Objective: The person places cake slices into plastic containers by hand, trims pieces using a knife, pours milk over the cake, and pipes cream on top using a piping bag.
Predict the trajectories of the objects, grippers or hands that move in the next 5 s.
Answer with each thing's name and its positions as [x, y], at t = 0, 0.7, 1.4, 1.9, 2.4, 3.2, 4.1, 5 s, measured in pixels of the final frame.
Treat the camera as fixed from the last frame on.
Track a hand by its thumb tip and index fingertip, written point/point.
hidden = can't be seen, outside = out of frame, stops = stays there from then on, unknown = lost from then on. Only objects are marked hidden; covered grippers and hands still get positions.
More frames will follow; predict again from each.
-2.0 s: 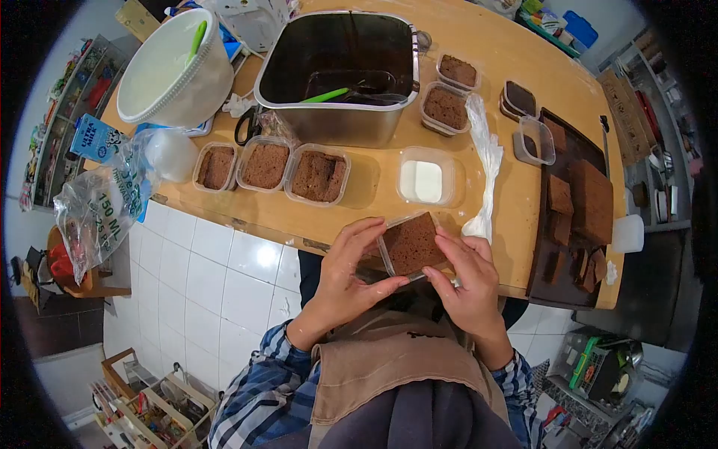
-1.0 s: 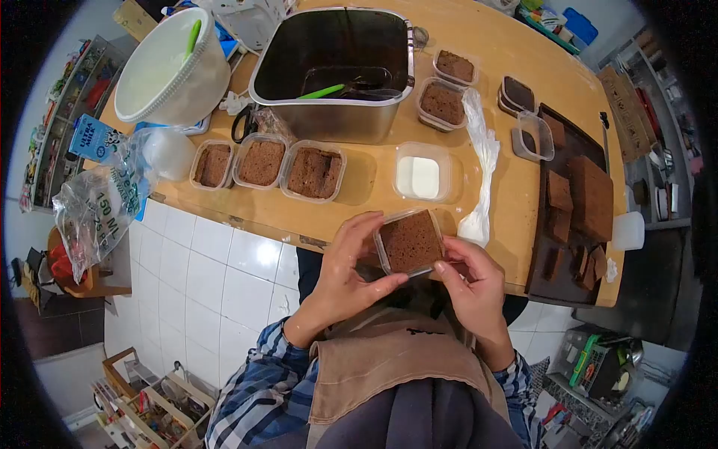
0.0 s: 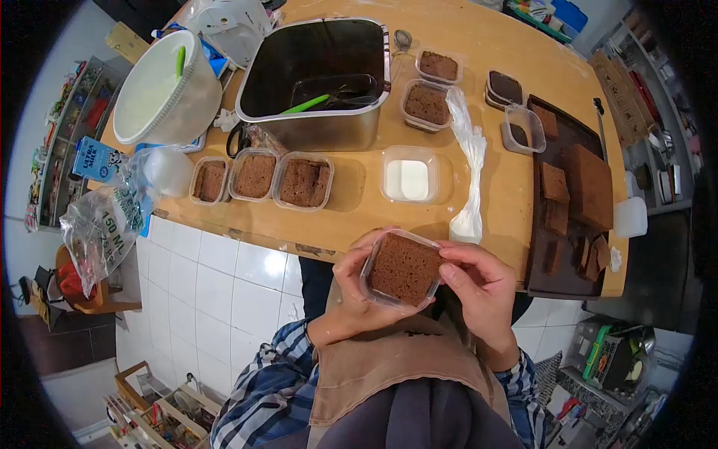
clear plastic container with cake: [402, 269] [404, 273] [414, 279] [417, 281] [419, 281] [420, 283] [420, 282] [426, 292]
square chocolate cake slice: [404, 268] [405, 273] [413, 279] [416, 282] [419, 282] [420, 284] [419, 282] [426, 292]
left hand: [432, 299]/[374, 250] [433, 296]/[377, 258] [437, 299]/[394, 261] [438, 305]/[404, 264] [437, 308]/[401, 263] [437, 310]/[405, 258] [435, 312]/[406, 256] [437, 325]/[414, 256]
right hand: [443, 272]/[443, 250] [443, 262]/[448, 254] [427, 267]/[428, 248] [426, 261]/[424, 251] [429, 254]/[440, 244] [432, 251]/[443, 246] [453, 271]/[459, 264] [435, 257]/[444, 252]

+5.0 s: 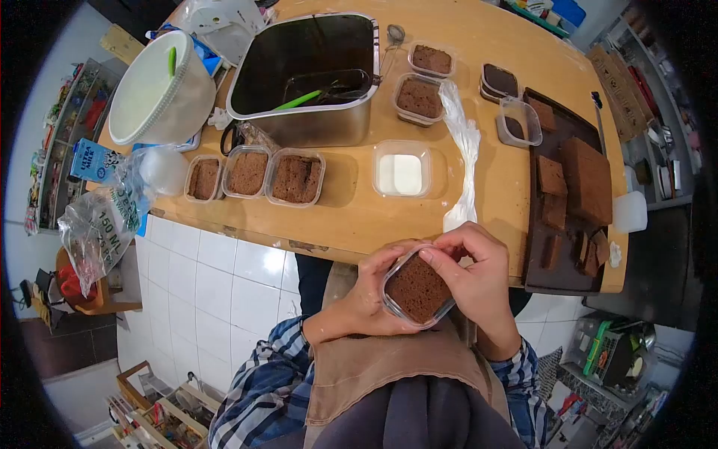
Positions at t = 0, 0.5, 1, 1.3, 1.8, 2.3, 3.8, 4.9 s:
clear plastic container with cake: [418, 287] [411, 277] [414, 279] [413, 279] [415, 283] [408, 275] [412, 268] [418, 280]
square chocolate cake slice: [418, 287] [410, 277] [412, 279] [412, 279] [413, 282] [406, 276] [408, 267] [417, 282]
left hand: [430, 321]/[404, 251] [412, 326]/[400, 224] [412, 333]/[404, 219] [412, 329]/[404, 219] [412, 329]/[405, 220] [394, 330]/[408, 225] [379, 221]/[433, 238] [401, 230]/[448, 253]
right hand: [427, 252]/[436, 247] [458, 296]/[446, 278] [433, 337]/[409, 323] [431, 338]/[406, 321] [436, 325]/[420, 313] [430, 319]/[427, 308] [402, 329]/[405, 283] [421, 325]/[434, 260]

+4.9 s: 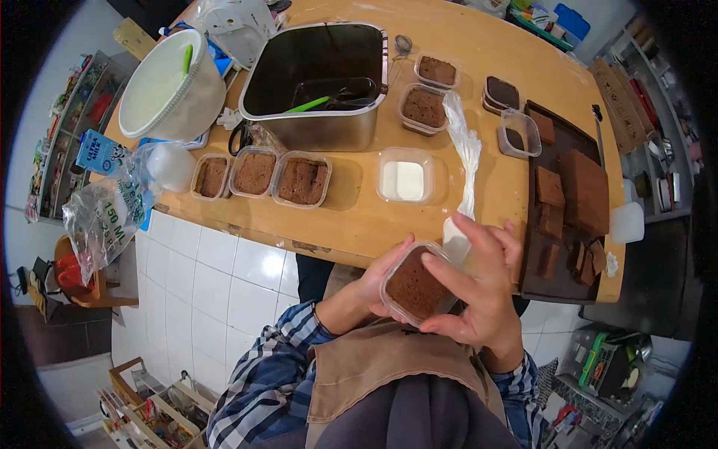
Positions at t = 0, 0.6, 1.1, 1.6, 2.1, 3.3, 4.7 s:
clear plastic container with cake: [417, 284] [406, 270] [405, 271] [407, 270] [412, 273] [517, 196] [517, 196]
square chocolate cake slice: [416, 284] [405, 269] [402, 269] [405, 268] [411, 270] [524, 195] [524, 195]
clear plastic container of milk: [405, 176] [405, 176] [405, 176] [405, 176] [405, 176] [405, 176] [562, 191]
left hand: [402, 234]/[447, 257] [384, 221]/[436, 244] [386, 223]/[426, 244] [386, 223]/[434, 242] [393, 230]/[433, 243] [406, 255]/[406, 233] [373, 231]/[364, 220]
right hand: [420, 323]/[434, 261] [458, 325]/[442, 284] [433, 335]/[424, 312] [423, 335]/[408, 304] [413, 330]/[405, 291] [540, 205]/[547, 198] [583, 204]/[590, 185]

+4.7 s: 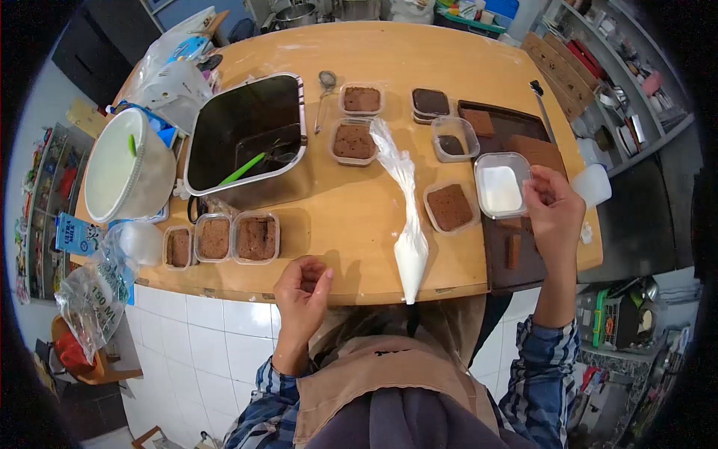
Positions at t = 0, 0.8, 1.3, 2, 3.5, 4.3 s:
clear plastic container of milk: [503, 185] [475, 184] [471, 188] [467, 190] [459, 162] [490, 180]
right hand: [528, 191]/[531, 170] [504, 188]/[506, 170] [499, 193]/[502, 174] [495, 195]/[497, 175] [486, 168]/[487, 149] [516, 186]/[519, 168]

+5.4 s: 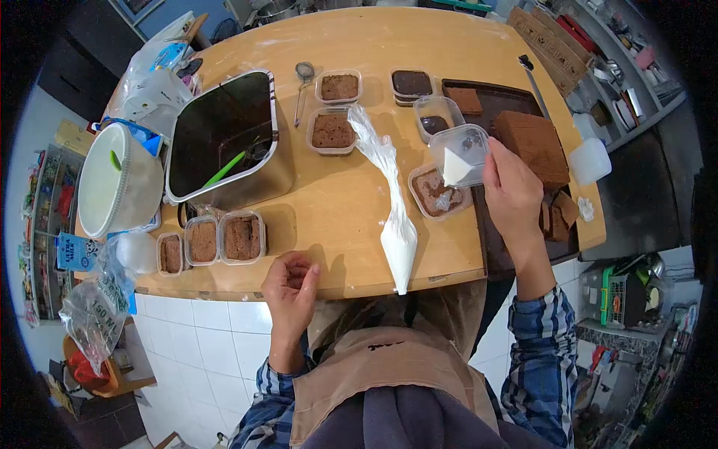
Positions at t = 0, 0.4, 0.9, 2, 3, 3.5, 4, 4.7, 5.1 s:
clear plastic container of milk: [460, 156] [466, 148] [444, 141] [337, 192] [317, 215] stops
left hand: [315, 267]/[304, 256] [315, 266]/[303, 257] [315, 266]/[302, 257] [312, 268]/[304, 259] [309, 271]/[301, 265] [305, 272]/[297, 266] [295, 278]/[287, 272] [291, 275]/[285, 273] [307, 267]/[301, 265]
right hand: [490, 161]/[491, 140] [495, 152]/[497, 132] [475, 149]/[476, 128] [368, 187]/[364, 173] [596, 200]/[602, 196] [545, 209]/[554, 194] [491, 174]/[489, 159] [499, 175]/[490, 152] [485, 110]/[487, 97]

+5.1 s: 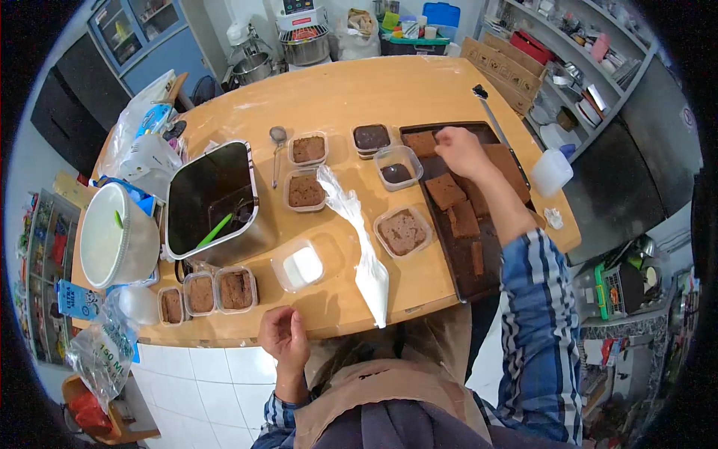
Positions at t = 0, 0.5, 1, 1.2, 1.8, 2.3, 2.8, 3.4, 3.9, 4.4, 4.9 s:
clear container with chocolate sauce layer: [397, 167] [397, 167] [397, 167] [397, 167] [396, 167] [362, 292] [327, 323] [311, 319] [312, 318] [310, 318] [309, 323]
small chocolate cake offcut: [526, 240] [526, 240] [526, 240] [526, 240] [526, 240] [526, 240] [525, 240] [523, 239] [519, 244] [503, 255] [503, 255]
left hand: [294, 311]/[289, 310] [294, 310]/[289, 309] [297, 309]/[291, 306] [296, 310]/[290, 308] [292, 313]/[286, 309] [380, 344]/[306, 286] [364, 337]/[286, 293] [346, 328]/[273, 294] [346, 328]/[275, 293] [342, 331]/[272, 295] [340, 334]/[271, 299]
right hand: [438, 150]/[440, 137] [434, 134]/[439, 127] [455, 109]/[462, 90] [449, 93]/[456, 75] [420, 163]/[417, 160] [402, 280]/[392, 260] [498, 249]/[507, 237] [524, 248]/[540, 238] [524, 254]/[539, 238] [518, 251]/[532, 236] [456, 231]/[476, 218]

